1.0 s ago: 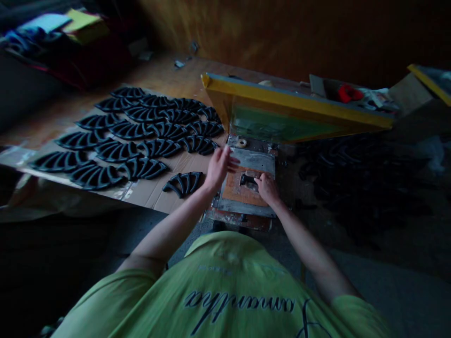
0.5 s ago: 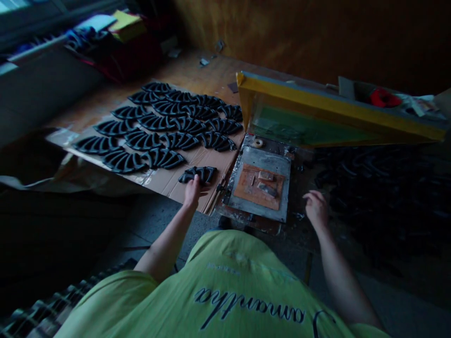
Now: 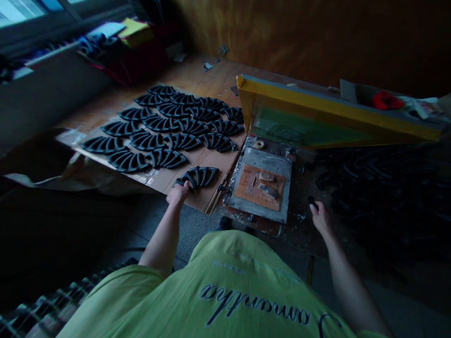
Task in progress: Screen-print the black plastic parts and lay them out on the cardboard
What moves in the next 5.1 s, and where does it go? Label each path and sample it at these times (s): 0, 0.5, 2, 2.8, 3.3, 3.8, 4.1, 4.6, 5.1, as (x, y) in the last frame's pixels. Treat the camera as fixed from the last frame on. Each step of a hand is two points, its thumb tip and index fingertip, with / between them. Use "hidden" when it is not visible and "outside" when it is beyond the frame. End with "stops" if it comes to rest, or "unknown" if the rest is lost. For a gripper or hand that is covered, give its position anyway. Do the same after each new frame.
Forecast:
yellow-edged printing screen frame: (324, 117) (324, 117) (276, 175) (265, 179) (266, 181) (302, 145) (317, 118) stops
small ink squeegee: (289, 119) (289, 119) (289, 119) (275, 189) (271, 166) (290, 124) stops
black plastic part: (183, 182) (181, 183) hidden (195, 156) (195, 156) hidden hidden hidden hidden
fan-shaped bunch of black plastic parts: (202, 177) (200, 175) (210, 159) stops
black plastic part: (312, 202) (262, 183) hidden hidden hidden (265, 184) (264, 180) (235, 180) (207, 181)
left hand: (193, 178)/(190, 183) (213, 182)/(204, 177) (236, 149)/(241, 155) (237, 180)/(234, 171) (238, 179)/(234, 169) (238, 122)/(245, 126) (253, 149)/(253, 157) unknown
right hand: (310, 206)/(311, 203) (264, 182)/(261, 180) (308, 172)/(305, 168) (269, 190)/(266, 190) (265, 174)/(264, 164) (278, 180)/(284, 179) (269, 181)/(271, 182) (313, 180)/(307, 175) (312, 183)/(304, 176)

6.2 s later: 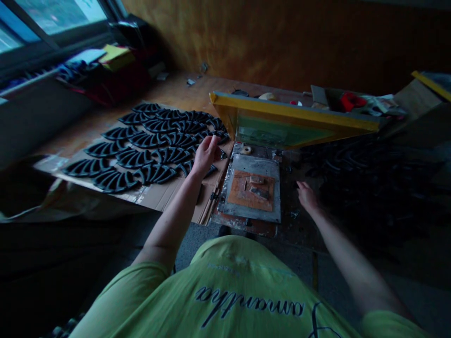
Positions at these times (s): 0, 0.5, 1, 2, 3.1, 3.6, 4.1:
yellow-edged printing screen frame: (285, 123) (275, 150) (253, 183) (255, 182) (286, 118) stops
small ink squeegee: (268, 128) (268, 128) (259, 164) (261, 156) hidden hidden hidden
black plastic part: hidden (251, 185) hidden hidden hidden hidden (191, 192)
left hand: (216, 134)/(221, 140) (218, 131)/(229, 141) (228, 182)/(226, 174) (227, 174)/(226, 170) unknown
right hand: (296, 189)/(292, 183) (256, 187)/(251, 184) (259, 170)/(260, 161) (262, 159)/(262, 146) (321, 201)/(318, 189) (318, 199)/(314, 189) unknown

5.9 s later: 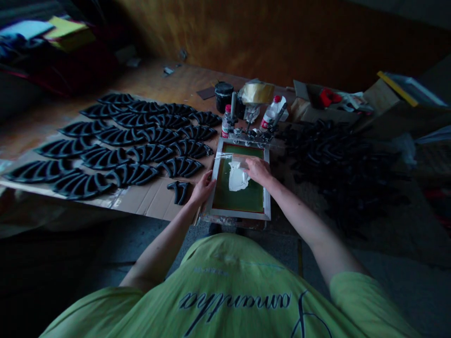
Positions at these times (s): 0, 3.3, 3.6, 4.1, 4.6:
yellow-edged printing screen frame: (241, 179) (241, 179) (240, 179) (241, 179) (264, 146)
small ink squeegee: (241, 162) (247, 158) (246, 183) (250, 181) (251, 124)
left hand: (217, 180)/(213, 173) (216, 184)/(211, 174) (216, 184)/(212, 176) (216, 183)/(213, 176) (196, 128)/(213, 134)
right hand: (243, 169)/(243, 165) (249, 163)/(251, 152) (247, 184)/(243, 186) (241, 185)/(240, 183) (271, 156)/(273, 159)

